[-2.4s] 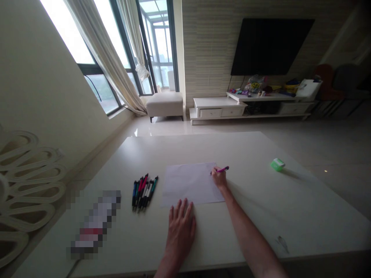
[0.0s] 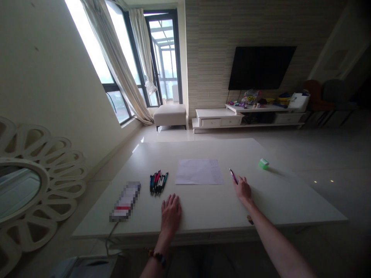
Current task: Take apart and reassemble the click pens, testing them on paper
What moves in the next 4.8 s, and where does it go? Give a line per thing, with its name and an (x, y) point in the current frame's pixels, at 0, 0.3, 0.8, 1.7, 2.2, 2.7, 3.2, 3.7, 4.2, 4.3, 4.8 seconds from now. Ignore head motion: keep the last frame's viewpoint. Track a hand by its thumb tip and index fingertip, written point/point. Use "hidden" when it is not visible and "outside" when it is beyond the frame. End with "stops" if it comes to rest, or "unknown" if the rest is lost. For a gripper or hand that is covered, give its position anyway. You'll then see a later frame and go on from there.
green click pen (barrel): (165, 181) (165, 181) (165, 181) (202, 192) (199, 199) (200, 200) (198, 198) stops
left hand: (178, 205)/(179, 197) (177, 203)/(178, 197) (166, 188)/(164, 187) (196, 203)/(192, 196) (193, 203)/(194, 202) (193, 204)/(194, 207) (190, 202)/(192, 205) stops
right hand: (235, 180)/(237, 178) (236, 190)/(239, 184) (236, 191)/(238, 186) (205, 200)/(203, 204) (205, 197)/(207, 205) (205, 193)/(209, 203) (205, 193)/(207, 199) (205, 196)/(204, 199) stops

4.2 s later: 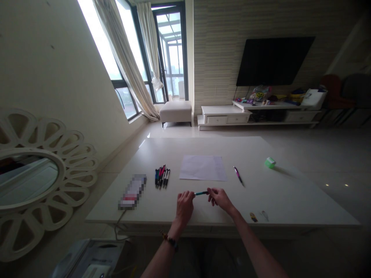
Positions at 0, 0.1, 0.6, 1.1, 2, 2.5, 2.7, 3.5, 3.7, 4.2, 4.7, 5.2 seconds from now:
green click pen (barrel): (201, 193) (201, 194) (200, 193) (200, 194) (195, 196) (195, 196) (193, 195) hidden hidden hidden hidden hidden
black pen grip with tip: hidden hidden hidden hidden (201, 195) (201, 195) (203, 193) (218, 189) (218, 188) (219, 188) (209, 194) (216, 192)
right hand: (207, 191)/(207, 194) (207, 191)/(207, 194) (207, 191)/(207, 193) (206, 191)/(206, 194) (202, 193)/(204, 195) (204, 193)/(205, 193) (206, 191)/(207, 188) (216, 187)/(216, 185) (215, 190)/(215, 186) (213, 187)/(213, 186) (209, 185)/(207, 188) (221, 192)/(222, 195)

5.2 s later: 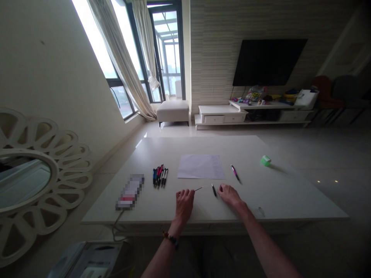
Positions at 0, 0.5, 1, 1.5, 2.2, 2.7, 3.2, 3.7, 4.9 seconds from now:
thin ink refill: (198, 189) (198, 188) (223, 184) (220, 191) (220, 191) (220, 191) (220, 188) (217, 180) (205, 189)
left hand: (192, 195)/(194, 195) (193, 195)/(194, 196) (196, 198)/(198, 194) (203, 189)/(201, 188) (176, 196)/(174, 199) (184, 194)/(183, 195) (200, 190)/(200, 191) (199, 195)/(201, 192) (202, 196)/(203, 192)
right hand: (219, 190)/(220, 192) (211, 196)/(209, 197) (219, 184)/(215, 185) (226, 187)/(224, 187) (239, 194)/(239, 198) (232, 193)/(232, 195) (223, 195)/(223, 196) (213, 184)/(212, 186) (219, 191)/(217, 187)

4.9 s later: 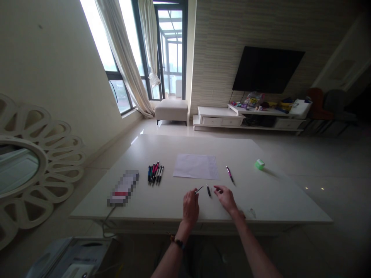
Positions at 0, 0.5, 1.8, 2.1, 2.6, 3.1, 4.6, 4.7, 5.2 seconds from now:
black pen grip with tip: (209, 191) (209, 191) (203, 188) (203, 187) (205, 183) (207, 182) (203, 192) stops
right hand: (213, 191)/(212, 188) (211, 190)/(210, 189) (207, 185)/(206, 184) (201, 191)/(201, 189) (205, 181)/(205, 186) (210, 180)/(208, 183) (205, 187)/(208, 195) stops

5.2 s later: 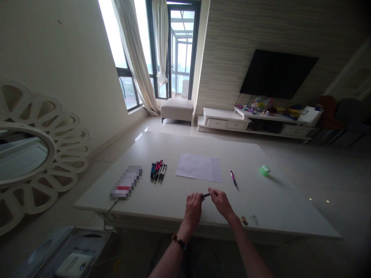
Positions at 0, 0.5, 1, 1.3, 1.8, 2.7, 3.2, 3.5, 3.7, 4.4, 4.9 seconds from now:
green click pen (barrel): (202, 197) (202, 197) (202, 197) (203, 196) (202, 197) (195, 191) (213, 184) (222, 176) (222, 170) (218, 165) (215, 163)
left hand: (202, 199)/(203, 198) (202, 199)/(203, 198) (203, 199)/(204, 197) (203, 199)/(204, 197) (202, 199)/(203, 198) (196, 192)/(198, 191) (205, 187)/(209, 187) (193, 186)/(193, 176) (190, 190)/(191, 181) (181, 198)/(187, 188) (181, 199)/(186, 189)
right hand: (209, 189)/(212, 199) (208, 191)/(211, 200) (208, 190)/(212, 200) (209, 191)/(212, 201) (208, 191)/(210, 200) (207, 198)/(206, 194) (219, 184)/(218, 183) (230, 168)/(226, 171) (231, 162)/(226, 170) (224, 160)/(222, 165) (219, 160)/(213, 162)

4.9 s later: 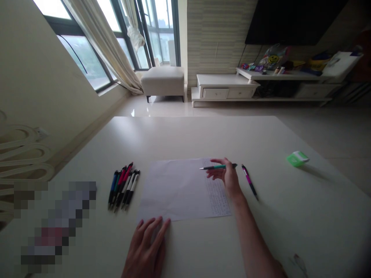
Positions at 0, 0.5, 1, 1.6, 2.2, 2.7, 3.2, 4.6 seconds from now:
green click pen (barrel): (218, 167) (224, 170) (221, 170) (219, 164) (258, 181) (259, 194) stops
white click pen: (132, 190) (132, 190) (132, 190) (132, 190) (132, 190) (131, 186) (145, 193) (190, 213)
left hand: (160, 243)/(169, 222) (161, 243)/(169, 222) (161, 243)/(169, 222) (159, 242)/(169, 221) (159, 238)/(169, 218) (121, 210)/(124, 203) (140, 230)/(143, 229) (173, 235)/(178, 239)
right hand: (223, 159)/(213, 163) (211, 167)/(208, 169) (210, 169)/(208, 174) (213, 166)/(213, 160) (249, 177)/(248, 167) (265, 197)/(262, 191) (244, 268)/(232, 250) (195, 235)/(198, 236)

